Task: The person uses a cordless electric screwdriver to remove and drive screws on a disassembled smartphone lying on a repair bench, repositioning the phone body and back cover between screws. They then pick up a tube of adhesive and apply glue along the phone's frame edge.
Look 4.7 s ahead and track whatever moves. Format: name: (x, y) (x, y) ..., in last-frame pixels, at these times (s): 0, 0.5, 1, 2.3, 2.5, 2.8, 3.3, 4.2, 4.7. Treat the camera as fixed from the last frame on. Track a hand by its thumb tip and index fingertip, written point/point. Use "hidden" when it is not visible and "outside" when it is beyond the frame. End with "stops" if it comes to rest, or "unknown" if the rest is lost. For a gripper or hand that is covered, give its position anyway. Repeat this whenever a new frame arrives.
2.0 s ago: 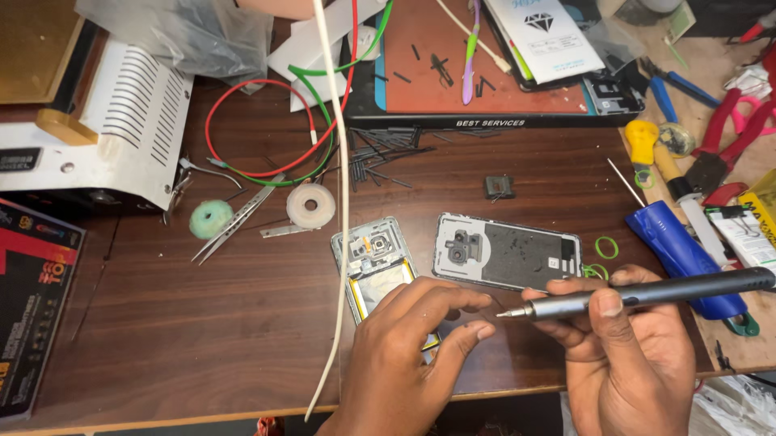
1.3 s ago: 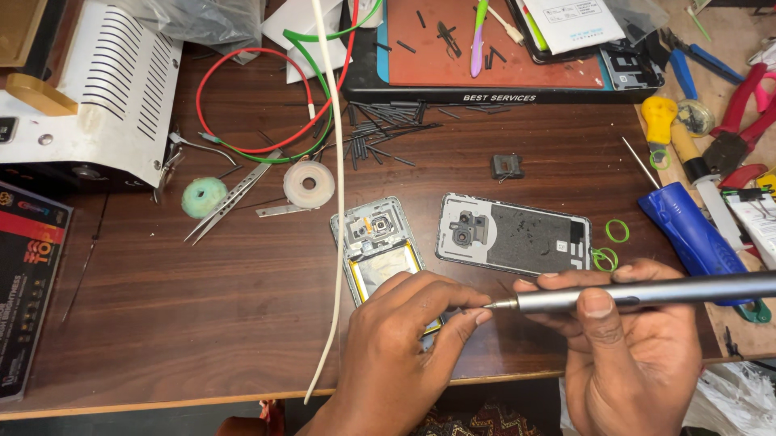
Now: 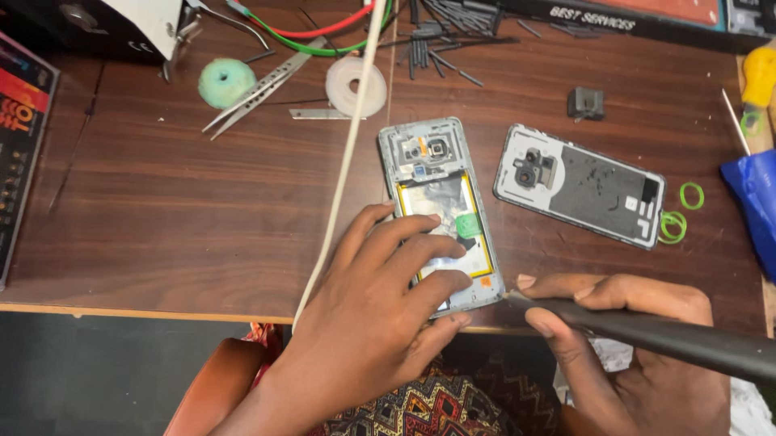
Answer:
silver and black electric screwdriver: (655, 334) (612, 321) (628, 323) outside (762, 259) (754, 270) (747, 285) (646, 316) (627, 300)
opened smartphone body with exposed battery: (441, 218) (422, 222) (426, 225) (462, 213) (462, 213) (462, 213) (462, 213) (440, 230) (433, 227)
left hand: (458, 325)/(457, 285) (446, 330)/(442, 290) (450, 335)/(447, 291) (577, 279)/(566, 241) (584, 274)/(579, 258) (570, 282)/(566, 271) (556, 295)/(559, 277) (453, 338)/(446, 282) (444, 332)/(435, 290)
right hand: (546, 310)/(606, 286) (538, 304)/(594, 274) (531, 304)/(571, 289) (751, 238)/outside (732, 249)/(768, 233) (723, 260)/(767, 248) (713, 271)/(761, 262) (564, 296)/(636, 280) (532, 293)/(598, 270)

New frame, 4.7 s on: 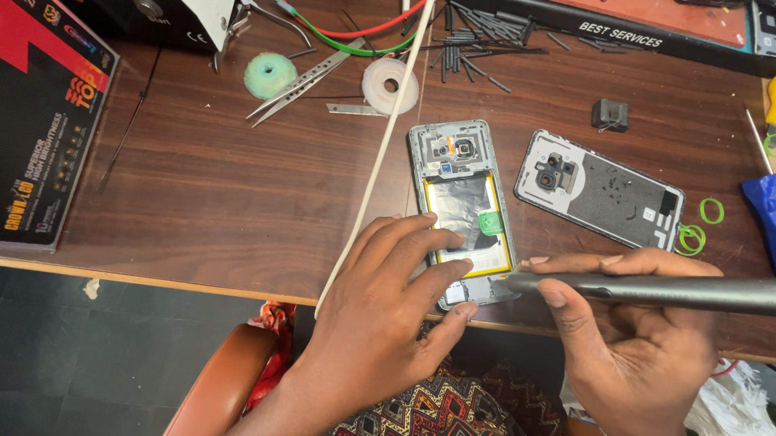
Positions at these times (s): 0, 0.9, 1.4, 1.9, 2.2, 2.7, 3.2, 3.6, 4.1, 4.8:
silver and black electric screwdriver: (649, 291) (646, 279) (644, 279) (641, 275) (642, 275) (634, 295) (628, 287) (641, 299) outside outside
left hand: (469, 313)/(463, 272) (466, 314)/(459, 273) (467, 314)/(461, 271) (465, 314)/(460, 270) (465, 314)/(459, 270) (462, 318)/(456, 274) (460, 320)/(453, 276) (466, 318)/(460, 273) (491, 309)/(488, 268) (555, 267)/(557, 245)
right hand: (556, 282)/(622, 262) (562, 272)/(621, 254) (566, 268)/(629, 252) (567, 264)/(627, 249) (563, 266)/(622, 247) (528, 290)/(581, 258) (522, 294)/(571, 261) (519, 300)/(567, 264) (692, 213)/(756, 205) (773, 211)/outside

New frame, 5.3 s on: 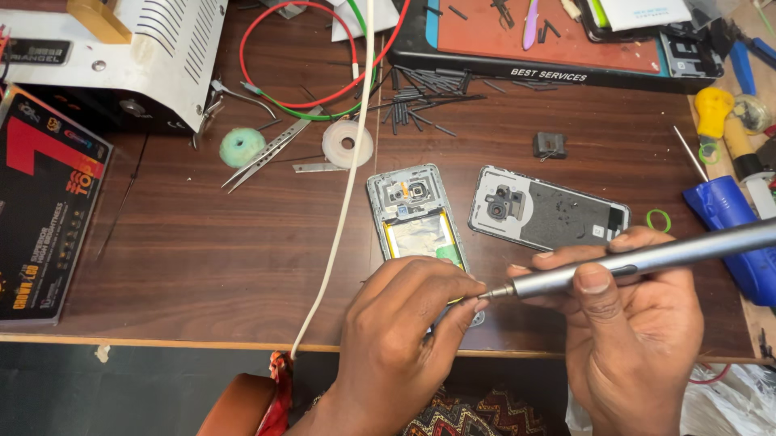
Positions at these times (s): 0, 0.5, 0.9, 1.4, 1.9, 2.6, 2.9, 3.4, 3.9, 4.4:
silver and black electric screwdriver: (643, 260) (628, 279) (617, 313) (617, 282) (623, 293) (615, 308) (574, 314) (535, 314) (509, 317) (500, 313)
opened smartphone body with exposed battery: (424, 247) (424, 247) (424, 247) (424, 247) (424, 247) (424, 247) (419, 253) (410, 255) (402, 258) (398, 260)
left hand: (477, 302)/(469, 286) (464, 308)/(460, 299) (456, 313)/(447, 310) (456, 320)/(452, 317) (459, 325)/(457, 319) (472, 344)/(434, 300) (430, 366)/(398, 287) (403, 360)/(375, 294) (386, 363)/(361, 303) (385, 363)/(359, 306)
right hand: (592, 266)/(614, 242) (576, 281)/(610, 267) (546, 303)/(608, 294) (559, 284)/(593, 260) (566, 289)/(605, 278) (552, 294)/(611, 282) (496, 313)/(550, 290) (449, 324)/(489, 289) (438, 324)/(476, 290) (423, 330)/(446, 295)

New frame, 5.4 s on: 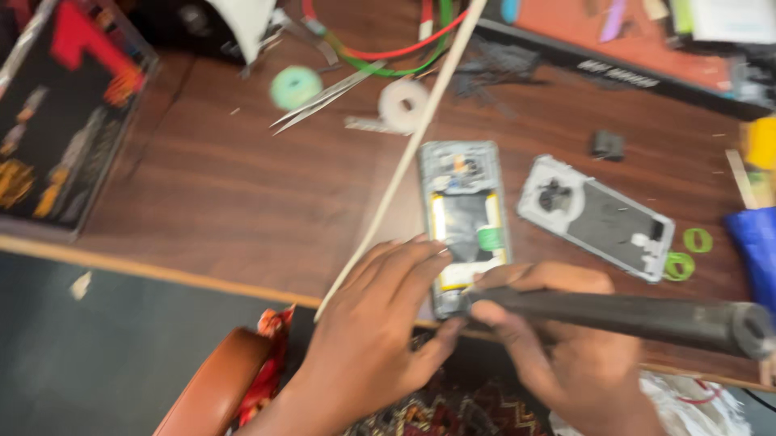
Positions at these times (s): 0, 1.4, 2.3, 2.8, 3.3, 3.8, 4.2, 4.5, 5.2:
silver and black electric screwdriver: (612, 315) (712, 248) (715, 266) (718, 259) (681, 256) (699, 299) (687, 295) (686, 296) (679, 286)
opened smartphone body with exposed battery: (467, 228) (491, 226) stops
left hand: (451, 327)/(443, 257) (579, 280)/(584, 256) (548, 279)/(543, 270) (553, 283)/(553, 275) (559, 291)/(555, 279) (505, 262)/(507, 251) (502, 262)/(502, 255) stops
right hand: (488, 311)/(520, 284) (692, 247)/(680, 228) (675, 260)/(684, 248) (676, 261)/(679, 239) (664, 256)/(649, 235) (618, 290)/(675, 277) (598, 290)/(649, 273) (592, 288)/(642, 271) (557, 294)/(600, 263)

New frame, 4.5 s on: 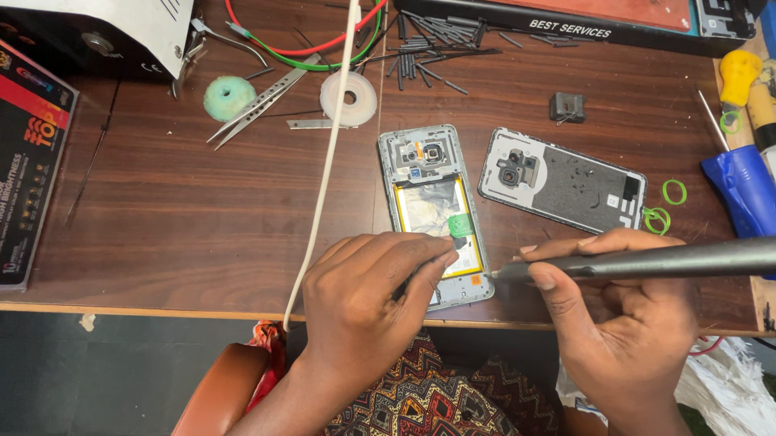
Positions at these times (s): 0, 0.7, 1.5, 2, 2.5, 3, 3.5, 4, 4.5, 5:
silver and black electric screwdriver: (640, 264) (626, 258) (630, 266) (635, 303) (617, 298) (584, 311) (536, 289) (514, 276) (509, 273) (463, 306)
opened smartphone body with exposed battery: (435, 216) (430, 219) (429, 223) (428, 224) (428, 224) (418, 228) (410, 230) (407, 232) (408, 232) (428, 232)
left hand: (445, 256)/(440, 249) (438, 264)/(435, 254) (427, 304)/(422, 295) (432, 312)/(432, 300) (438, 315)/(435, 303) (415, 343)/(399, 253) (390, 346)/(380, 275) (386, 346)/(384, 281) (383, 348)/(381, 284) (394, 342)/(392, 280)
right hand: (546, 268)/(593, 243) (507, 281)/(544, 243) (513, 283)/(545, 251) (583, 302)/(633, 275) (563, 299)/(611, 277) (519, 301)/(582, 283) (456, 297)/(499, 267) (403, 311)/(431, 272) (400, 312)/(423, 274) (400, 332)/(411, 307)

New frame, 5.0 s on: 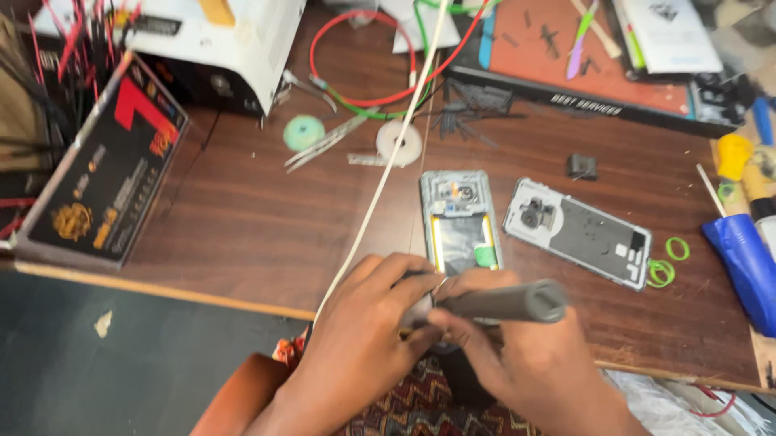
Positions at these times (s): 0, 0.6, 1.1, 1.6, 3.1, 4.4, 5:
silver and black electric screwdriver: (495, 304) (772, 192) (751, 202) (682, 240) (686, 270) (645, 291) (624, 282)
opened smartphone body with exposed battery: (466, 249) (487, 238) (492, 230) (492, 230) (492, 230) (479, 234) (472, 235)
left hand: (435, 331)/(438, 280) (482, 324)/(475, 270) (534, 273)/(532, 235) (558, 273)/(557, 256) (528, 292)/(524, 285) (466, 318)/(469, 275) (459, 318)/(457, 278)
right hand: (441, 323)/(453, 301) (682, 194)/(715, 182) (687, 202)/(702, 190) (649, 243)/(647, 230) (619, 272)/(647, 255) (559, 299)/(593, 278) (520, 304)/(541, 276)

